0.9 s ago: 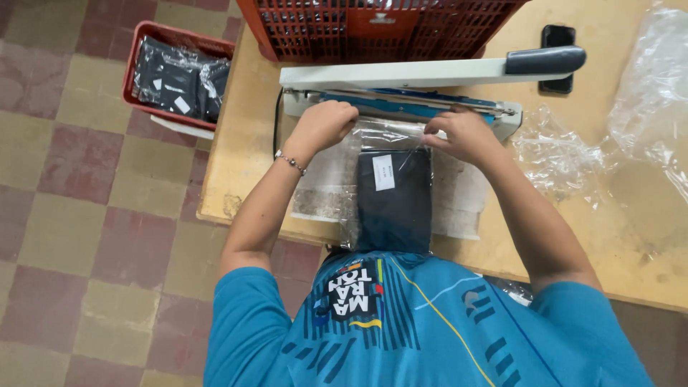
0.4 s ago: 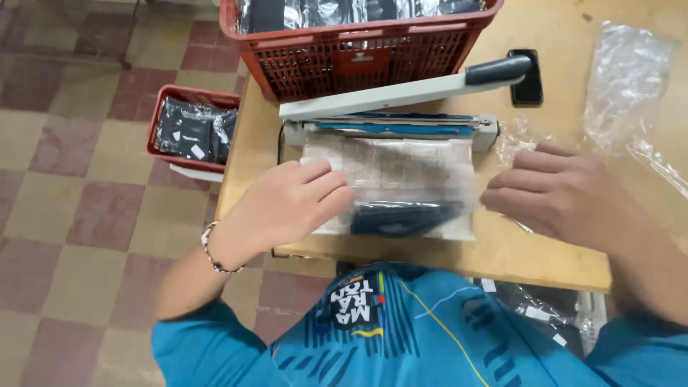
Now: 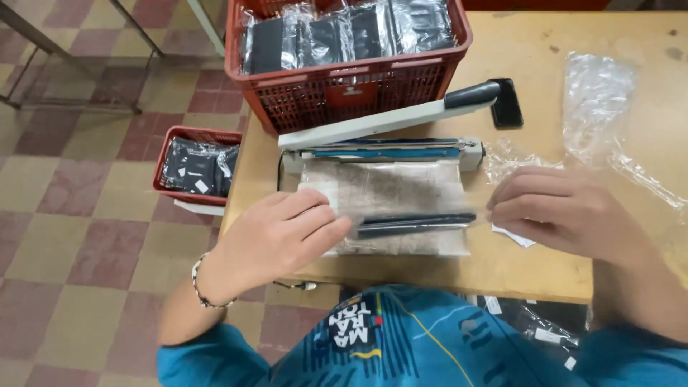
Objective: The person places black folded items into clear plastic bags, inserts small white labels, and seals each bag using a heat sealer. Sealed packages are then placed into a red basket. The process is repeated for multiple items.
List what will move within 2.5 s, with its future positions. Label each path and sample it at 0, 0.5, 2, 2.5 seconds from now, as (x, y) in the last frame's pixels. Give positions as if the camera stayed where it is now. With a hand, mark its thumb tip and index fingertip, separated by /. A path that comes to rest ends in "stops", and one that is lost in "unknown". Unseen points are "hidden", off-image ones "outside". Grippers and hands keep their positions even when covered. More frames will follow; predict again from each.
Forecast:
black folded item in clear plastic bag with white label: (414, 223) (393, 234) (384, 200) (384, 200)
left hand: (344, 219)/(334, 227) (350, 169)/(353, 168) (339, 162)/(334, 166) (338, 158)/(333, 166)
right hand: (497, 227)/(493, 223) (421, 172)/(418, 168) (411, 144)/(415, 147) (377, 117)/(394, 113)

